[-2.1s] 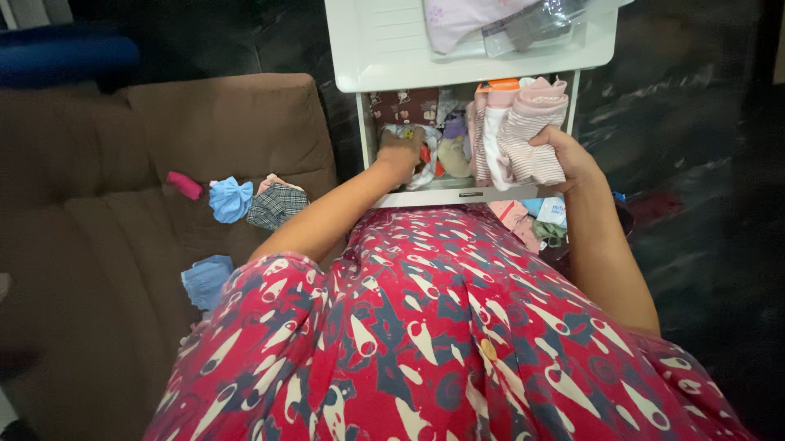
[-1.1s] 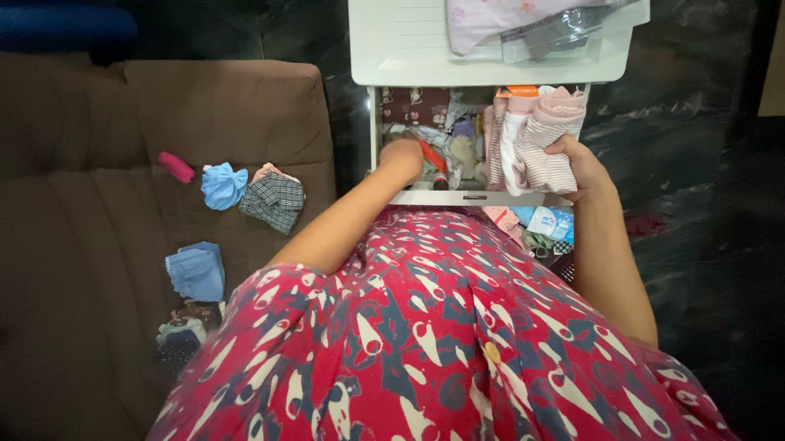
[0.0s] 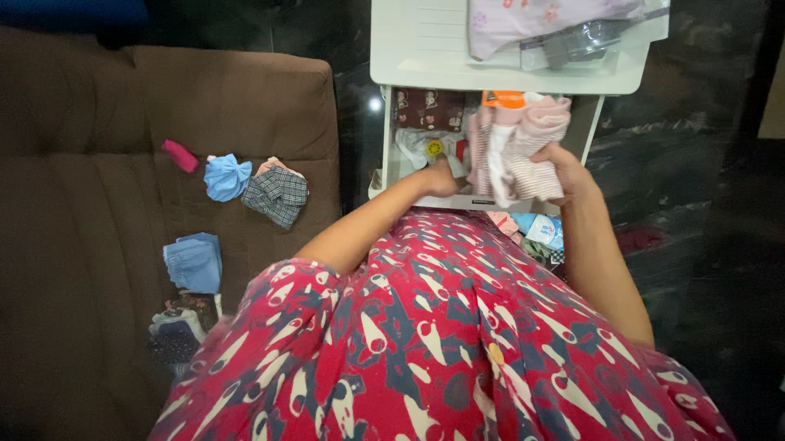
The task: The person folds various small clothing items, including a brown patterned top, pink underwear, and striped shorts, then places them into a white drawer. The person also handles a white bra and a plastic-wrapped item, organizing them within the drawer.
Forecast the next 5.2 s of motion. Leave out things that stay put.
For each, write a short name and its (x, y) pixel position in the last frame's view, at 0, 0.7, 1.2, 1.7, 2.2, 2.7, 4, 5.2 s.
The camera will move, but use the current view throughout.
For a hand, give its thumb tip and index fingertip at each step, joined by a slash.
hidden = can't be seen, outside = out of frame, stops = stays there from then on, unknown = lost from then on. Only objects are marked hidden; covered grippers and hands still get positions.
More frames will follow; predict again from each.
pink striped garment bundle with orange tag: (518, 145) (499, 144) (504, 142) (476, 146) (452, 151) (450, 148) stops
left hand: (469, 182)/(445, 159) (430, 183)/(427, 175) (450, 182)/(444, 183) (415, 127)/(426, 111) (445, 173)/(465, 139) (442, 180)/(468, 126) (446, 163)/(476, 120) (451, 163)/(477, 117)
right hand: (537, 155)/(514, 139) (516, 151)/(498, 143) (521, 153)/(505, 132) (492, 156)/(477, 145) (451, 150)/(443, 149) (457, 173)/(480, 143) (478, 145)/(487, 123) (481, 150)/(487, 130)

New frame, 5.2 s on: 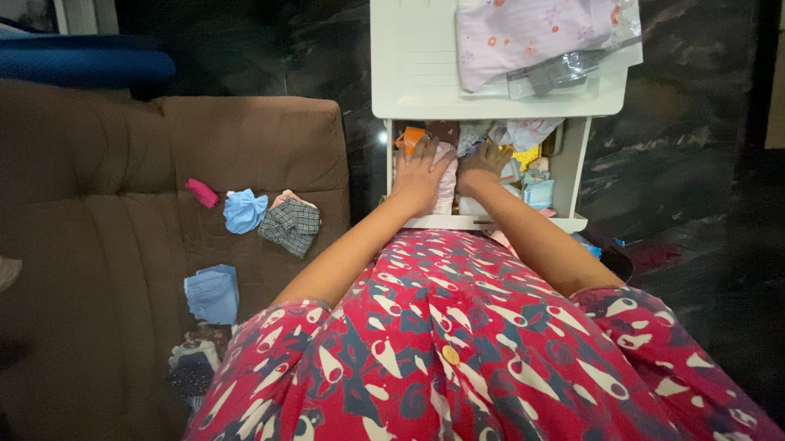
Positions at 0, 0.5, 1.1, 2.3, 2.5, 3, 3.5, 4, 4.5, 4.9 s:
lilac floral garment: (530, 37) (530, 37) (530, 37) (530, 37) (530, 37) (530, 37) (530, 37) (524, 14) (438, 7) outside
small white patterned garment: hidden hidden hidden (476, 163) (475, 162) (531, 168) (501, 156) stops
left hand: (432, 194)/(452, 151) (430, 186)/(452, 151) (429, 188)/(452, 151) (425, 195)/(447, 152) (426, 195)/(448, 152) (426, 194)/(448, 151) (430, 194)/(450, 147) (464, 109)/(465, 87) (419, 28)/(426, 25) outside
right hand: (465, 180)/(470, 161) (463, 179)/(483, 156) (468, 178)/(476, 164) (472, 178)/(483, 154) (470, 173)/(484, 160) (547, 160)/(539, 182) (501, 173)/(500, 173) (570, 18)/(597, 14) (448, 74)/(443, 60) (576, 24)/outside

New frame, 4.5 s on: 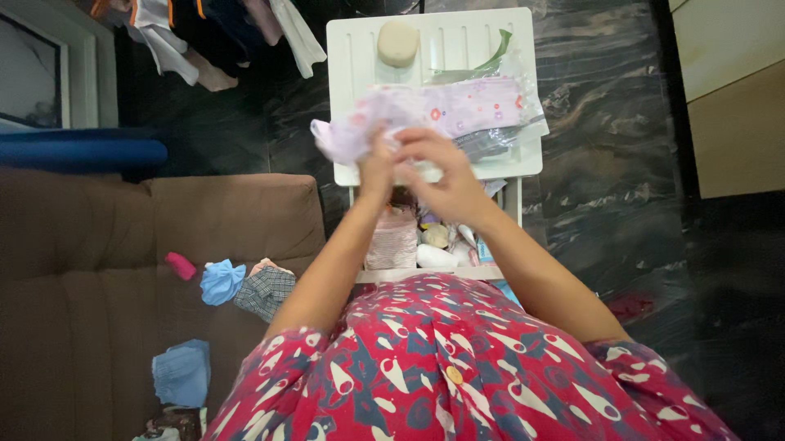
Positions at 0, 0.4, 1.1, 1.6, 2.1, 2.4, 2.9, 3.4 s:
lilac floral garment: (399, 116) (314, 113) (377, 118) (352, 160) stops
clear plastic packet with gray clothing: (488, 129) (488, 129) (489, 115) (482, 162) (463, 194) (452, 228) (432, 280) (427, 225)
left hand: (384, 132)/(390, 128) (299, 97)/(328, 93) (414, 137)/(387, 101) (451, 207)/(436, 143) (417, 205)/(417, 172) (414, 231)/(414, 224) (416, 255)/(411, 249) (410, 238)/(392, 208)
right hand: (408, 172)/(403, 163) (507, 126)/(521, 109) (530, 116)/(537, 117) (531, 163)/(520, 161) (500, 200)/(494, 182) (478, 224)/(466, 211) (455, 279)/(450, 275) (460, 204)/(462, 201)

